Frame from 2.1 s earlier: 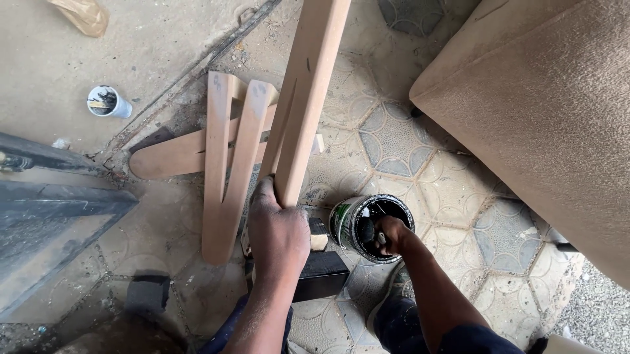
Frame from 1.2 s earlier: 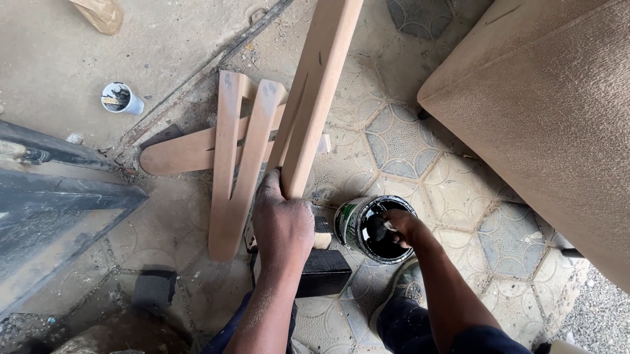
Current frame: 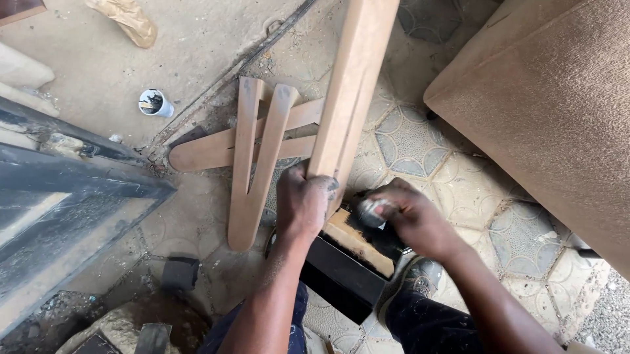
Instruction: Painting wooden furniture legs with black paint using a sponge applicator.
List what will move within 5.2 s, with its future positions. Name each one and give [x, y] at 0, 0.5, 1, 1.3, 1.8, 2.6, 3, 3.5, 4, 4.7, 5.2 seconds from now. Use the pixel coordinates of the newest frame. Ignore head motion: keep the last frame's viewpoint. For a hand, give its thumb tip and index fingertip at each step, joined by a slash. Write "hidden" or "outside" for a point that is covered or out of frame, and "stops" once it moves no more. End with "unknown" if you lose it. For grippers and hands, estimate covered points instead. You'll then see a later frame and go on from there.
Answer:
forked wooden furniture leg with black ends: [348, 108] [372, 115] [355, 111] [379, 115] [324, 104] [367, 108] [361, 107] [352, 105] [354, 107] [296, 174] [237, 234]
paint-soaked sponge applicator: [370, 211] [350, 226] [362, 232] [352, 225] [362, 225] [358, 243] [348, 226] [383, 231] [362, 210] [369, 229] [324, 283]
left hand: [329, 187]/[324, 167] [343, 194]/[346, 177] [326, 192]/[328, 171] [330, 196]/[334, 172] [304, 176]/[303, 155] [328, 175]/[340, 173] [333, 184]/[339, 159] [331, 180]/[336, 155] [334, 183]/[340, 157] [296, 189]/[299, 217] [263, 297]/[274, 314]
right hand: [380, 214]/[368, 207] [368, 224]/[350, 216] [374, 229]/[360, 222] [355, 227]/[348, 223] [368, 227]/[356, 218] [369, 249]/[353, 234] [366, 241]/[372, 248] [412, 236]/[392, 225] [366, 208]/[362, 206] [377, 229]/[367, 220] [349, 284]/[319, 275]

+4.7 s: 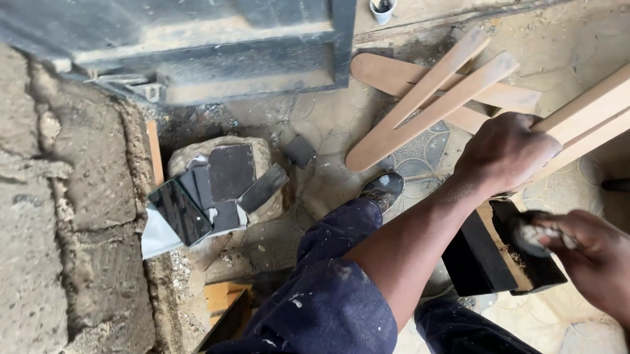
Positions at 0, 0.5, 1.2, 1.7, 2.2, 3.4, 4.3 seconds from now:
forked wooden furniture leg with black ends: [576, 128] [521, 129] [452, 132] [417, 119] [392, 117] [440, 125] [479, 118]
paint-soaked sponge applicator: [534, 234] [466, 240] [573, 284] [549, 234] [517, 263] [491, 284] [606, 242]
left hand: [555, 142]/[529, 166] [461, 196]/[460, 214] [419, 196]/[428, 178] [381, 169]/[386, 172] [389, 183]/[371, 177] [397, 185]/[401, 177] [475, 195]/[472, 182]
right hand: [544, 239]/[538, 226] [490, 257]/[470, 230] [586, 302]/[586, 281] [580, 237]/[567, 237] [515, 271]/[510, 260] [502, 285]/[491, 282] [629, 248]/[619, 256]

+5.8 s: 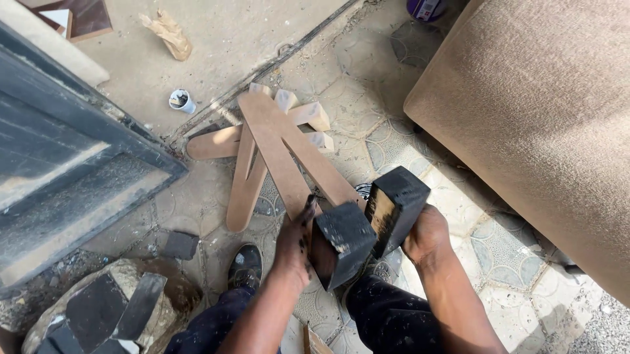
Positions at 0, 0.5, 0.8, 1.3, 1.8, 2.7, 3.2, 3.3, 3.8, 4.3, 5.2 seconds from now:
forked wooden furniture leg with black ends: [300, 165] [277, 146] [261, 152] [262, 142] [250, 135] [239, 143] [248, 167] [243, 169] [241, 158] [258, 160] [254, 183]
paint-soaked sponge applicator: hidden [422, 215] [346, 257] [320, 268] [328, 269] [339, 262] [330, 243] [325, 253] [388, 199] [368, 228] [329, 250]
left hand: [308, 205]/[301, 201] [293, 214]/[286, 205] [281, 209]/[271, 200] [280, 203]/[264, 189] [285, 204]/[263, 185] [236, 193]/[269, 190] [244, 196]/[269, 189] [242, 199]/[264, 188] [249, 187]/[262, 194] [257, 185]/[274, 202] [249, 196]/[269, 205]
right hand: [413, 190]/[411, 189] [436, 218]/[421, 203] [362, 268]/[342, 252] [334, 271]/[319, 258] [337, 273]/[324, 267] [357, 270]/[345, 250] [327, 257]/[331, 254] [326, 264]/[331, 262] [393, 207]/[394, 194] [378, 233]/[369, 233] [332, 269]/[341, 263]

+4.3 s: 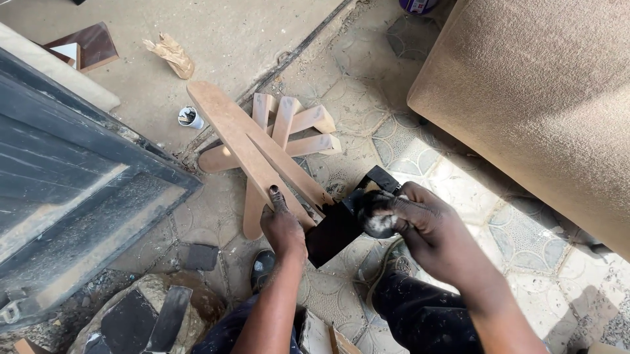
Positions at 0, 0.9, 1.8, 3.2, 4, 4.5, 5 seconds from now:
forked wooden furniture leg with black ends: [271, 162] [269, 185] [258, 180] [224, 133] [227, 113] [254, 95] [281, 99]
paint-soaked sponge applicator: [379, 214] [345, 240] [318, 285] [358, 260] [367, 250] [351, 198] [351, 223]
left hand: [272, 186]/[289, 201] [264, 197]/[284, 205] [263, 189]/[273, 201] [257, 184]/[279, 173] [266, 175]/[281, 173] [280, 171]/[290, 170] [284, 175]/[292, 190]
right hand: [389, 218]/[381, 219] [349, 258]/[357, 252] [331, 289]/[327, 278] [377, 262]/[349, 251] [393, 241]/[381, 233] [369, 193]/[358, 201] [364, 217]/[363, 219]

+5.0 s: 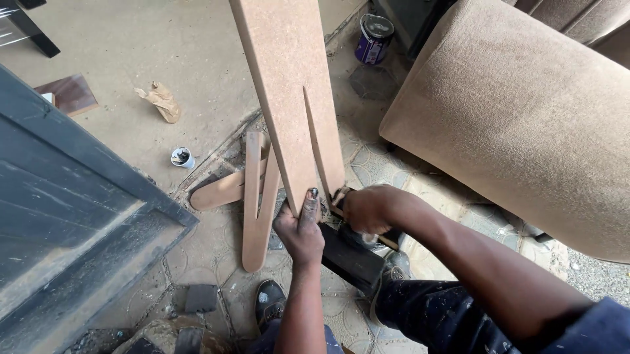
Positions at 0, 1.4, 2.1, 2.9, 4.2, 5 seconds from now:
forked wooden furniture leg with black ends: [306, 128] [291, 129] [260, 129] [258, 126] [241, 159] [273, 140]
paint-soaked sponge applicator: [360, 234] [344, 237] [328, 214] [416, 283] [379, 256] [371, 242]
left hand: [312, 191]/[316, 206] [300, 188]/[309, 204] [287, 197]/[299, 208] [282, 194]/[294, 198] [275, 200]/[301, 181] [295, 191]/[311, 195]
right hand: [372, 226]/[369, 229] [356, 231]/[350, 236] [339, 211]/[335, 211] [414, 268]/[410, 278] [390, 262]/[368, 245] [387, 252]/[373, 244]

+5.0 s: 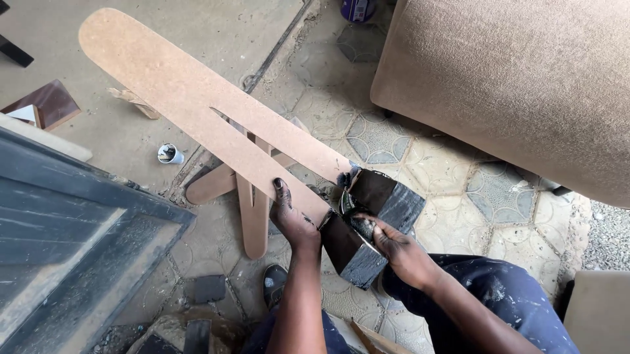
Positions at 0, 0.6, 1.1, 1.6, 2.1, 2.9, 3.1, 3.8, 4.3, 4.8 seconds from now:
forked wooden furniture leg with black ends: [241, 130] [238, 143] [263, 152] [274, 149] [270, 155] [264, 141] [277, 142] [285, 133] [294, 124] [248, 137]
paint-soaked sponge applicator: [361, 225] [373, 261] [376, 256] [386, 241] [386, 227] [376, 255] [385, 265] [389, 252] [390, 259] [404, 289]
left hand: [273, 181]/[292, 182] [272, 190]/[293, 180] [287, 195]/[313, 181] [294, 191]/[312, 177] [298, 199]/[291, 185] [298, 184]/[305, 181] [296, 184]/[308, 184] [304, 187]/[319, 190] [312, 187]/[328, 192] [276, 187]/[291, 183]
right hand: [378, 235]/[364, 227] [384, 263]/[367, 251] [384, 255]/[369, 245] [400, 243]/[384, 233] [396, 242]/[385, 219] [392, 260]/[373, 246] [391, 253]/[379, 244] [397, 261]/[378, 250] [399, 266]/[384, 255] [410, 308]/[401, 284]

